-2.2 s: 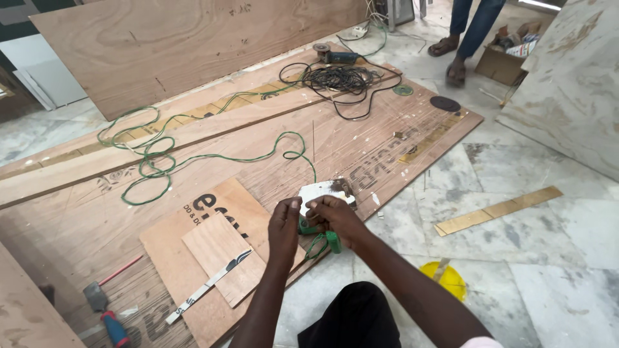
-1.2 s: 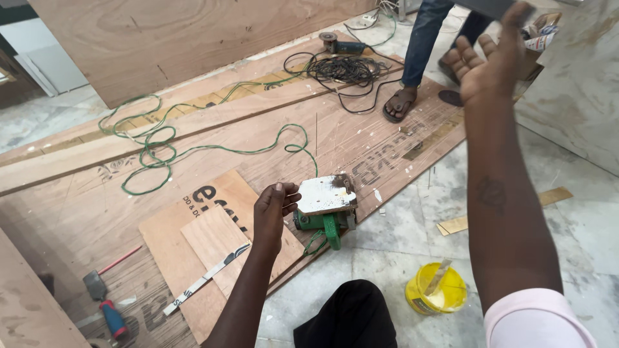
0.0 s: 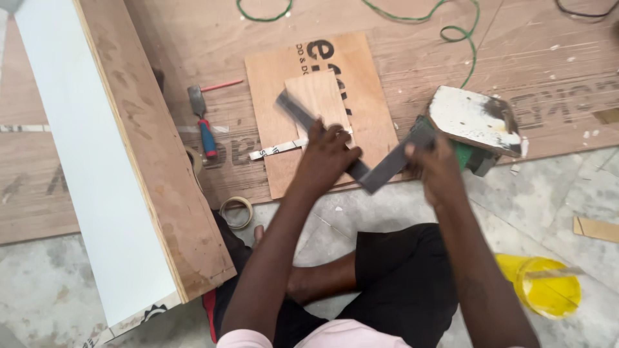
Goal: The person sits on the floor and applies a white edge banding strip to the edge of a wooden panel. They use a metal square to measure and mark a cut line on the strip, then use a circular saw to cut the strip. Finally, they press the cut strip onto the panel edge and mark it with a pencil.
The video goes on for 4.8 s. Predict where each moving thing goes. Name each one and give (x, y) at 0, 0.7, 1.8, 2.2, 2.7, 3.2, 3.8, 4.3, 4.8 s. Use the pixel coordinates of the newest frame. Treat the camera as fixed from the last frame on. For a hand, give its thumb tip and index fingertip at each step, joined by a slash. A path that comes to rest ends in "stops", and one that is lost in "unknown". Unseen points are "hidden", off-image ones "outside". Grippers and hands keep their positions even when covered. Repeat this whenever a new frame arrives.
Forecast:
dark metal try square: (339, 155) (368, 157) (349, 149) (355, 163) (353, 156) (336, 148) stops
white printed edge banding strip: (298, 144) (290, 153) (292, 164) (289, 168) (285, 170) (291, 164) (290, 165) (289, 173) (292, 176)
left hand: (351, 158)/(359, 150) (333, 186)/(320, 150) (326, 185)/(323, 161) (324, 190)/(325, 161) (323, 175)/(323, 161) (329, 198)/(322, 163) (326, 194)/(328, 160) (322, 177)/(329, 162) (326, 173)/(334, 166)
right hand: (408, 150)/(412, 140) (381, 194)/(381, 183) (355, 179)/(370, 185) (355, 197)/(356, 201) (344, 198)/(344, 200) (333, 190)/(331, 200) (344, 191)/(354, 171) (343, 192)/(352, 172) (344, 189)/(353, 176)

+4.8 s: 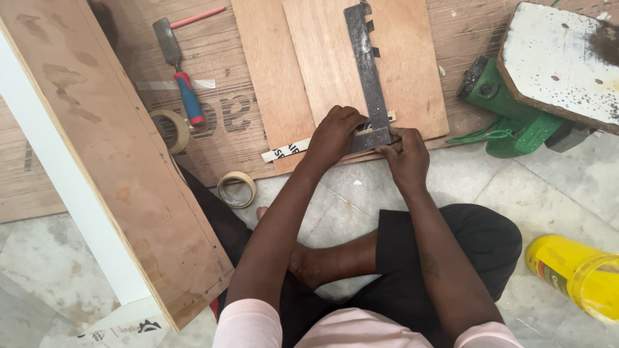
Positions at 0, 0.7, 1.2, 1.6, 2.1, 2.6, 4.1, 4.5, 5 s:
white printed edge banding strip: (308, 144) (315, 142) (314, 140) (314, 137) (305, 143) (297, 144) (307, 146) (317, 141) (320, 137)
left hand: (354, 130)/(365, 120) (366, 157)/(369, 122) (368, 157)/(370, 125) (366, 156)/(371, 118) (353, 162)/(352, 125) (342, 161)/(341, 140) (360, 156)/(356, 124) (369, 149)/(367, 121) (371, 138)/(375, 118)
right hand: (377, 148)/(391, 133) (376, 151)/(396, 116) (378, 153)/(388, 112) (380, 152)/(388, 115) (381, 156)/(387, 115) (374, 157)/(372, 130) (378, 150)/(393, 111) (380, 147)/(394, 110) (481, 152)/(482, 143)

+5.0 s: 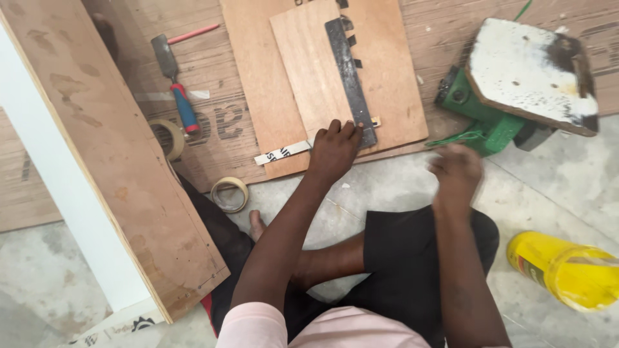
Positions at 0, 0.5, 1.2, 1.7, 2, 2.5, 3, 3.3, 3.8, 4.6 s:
dark metal try square: (353, 91) (352, 92) (331, 75) (331, 72) (331, 70) stops
green circular saw: (517, 90) (520, 86) (523, 71) (416, 119) (399, 120) (400, 118) (397, 110) (396, 108) stops
white printed edge banding strip: (309, 144) (309, 146) (283, 126) (286, 121) stops
left hand: (355, 144)/(358, 126) (354, 146)/(357, 129) (329, 131)/(336, 111) (330, 128)/(337, 105) stops
right hand: (454, 155)/(455, 148) (501, 128)/(493, 125) (580, 94)/(571, 89) (439, 122)/(442, 111) (420, 142)/(424, 128) (417, 141)/(419, 128) (415, 130)/(420, 114) (408, 131)/(414, 112) (405, 131)/(412, 113) (405, 130)/(408, 116)

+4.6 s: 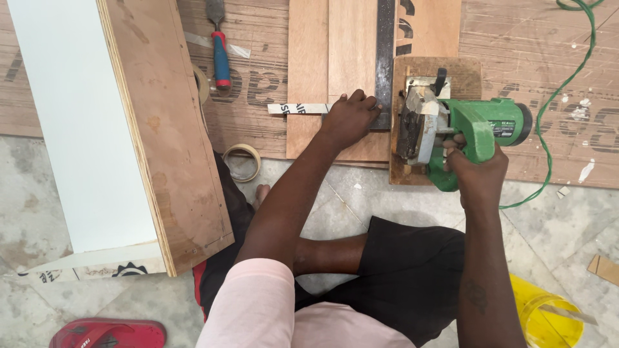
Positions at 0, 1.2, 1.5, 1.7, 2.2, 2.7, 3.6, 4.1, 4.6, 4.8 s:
left hand: (366, 128)/(376, 112) (371, 116)/(379, 107) (370, 117)/(379, 107) (370, 116)/(379, 107) (370, 116)/(380, 107) (371, 116)/(378, 107) (374, 119)/(375, 113) (379, 121)/(378, 113) (373, 118)/(373, 116) (374, 117)/(372, 115)
right hand: (450, 151)/(457, 138) (445, 158)/(454, 147) stops

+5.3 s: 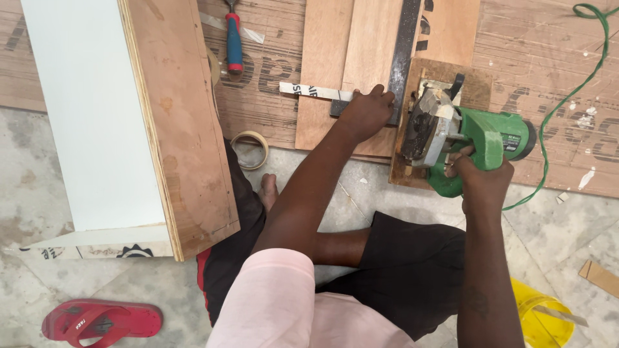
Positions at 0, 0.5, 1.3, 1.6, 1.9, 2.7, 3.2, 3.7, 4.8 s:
green circular saw: (458, 130) (458, 131) (453, 131) (451, 128) (448, 125) (443, 116) (444, 114) (441, 112) (455, 105)
right hand: (458, 157)/(462, 150) (458, 159)/(463, 153) (459, 153)/(465, 151) (460, 152)/(465, 149) (460, 149)/(466, 146) (462, 142)/(468, 139) (463, 140)/(469, 137) (463, 136)/(470, 133) (473, 123)/(481, 116)

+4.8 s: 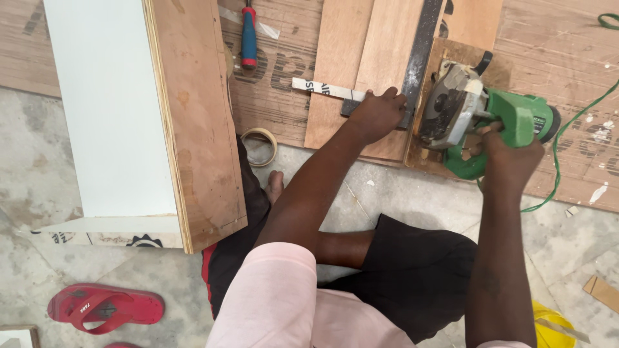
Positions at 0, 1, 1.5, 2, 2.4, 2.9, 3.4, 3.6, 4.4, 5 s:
dark metal try square: (417, 68) (422, 67) (429, 62) (399, 115) (362, 149) (345, 147) (347, 132) (330, 144) stops
green circular saw: (479, 111) (614, 155) (610, 167) (599, 179) stops
white printed edge banding strip: (351, 94) (359, 98) (362, 98) (362, 98) (362, 98) (392, 75) (472, 136) (477, 172) (454, 203) (447, 298)
left hand: (393, 117)/(396, 112) (388, 121)/(396, 109) (389, 119)/(394, 104) (381, 185)/(382, 165) (366, 211)/(364, 194) (370, 207)/(362, 186) (374, 185)/(367, 168) (399, 200)/(392, 188) (369, 230)/(365, 221) (323, 227)/(331, 225)
right hand: (486, 129)/(495, 121) (567, 185)/(568, 178) (546, 195)/(542, 188) (518, 220)/(508, 207) (432, 159)/(440, 146) (413, 129)/(424, 126) (438, 177)/(435, 175) (435, 182)/(434, 185) (402, 197)/(414, 197) (348, 235)/(351, 233)

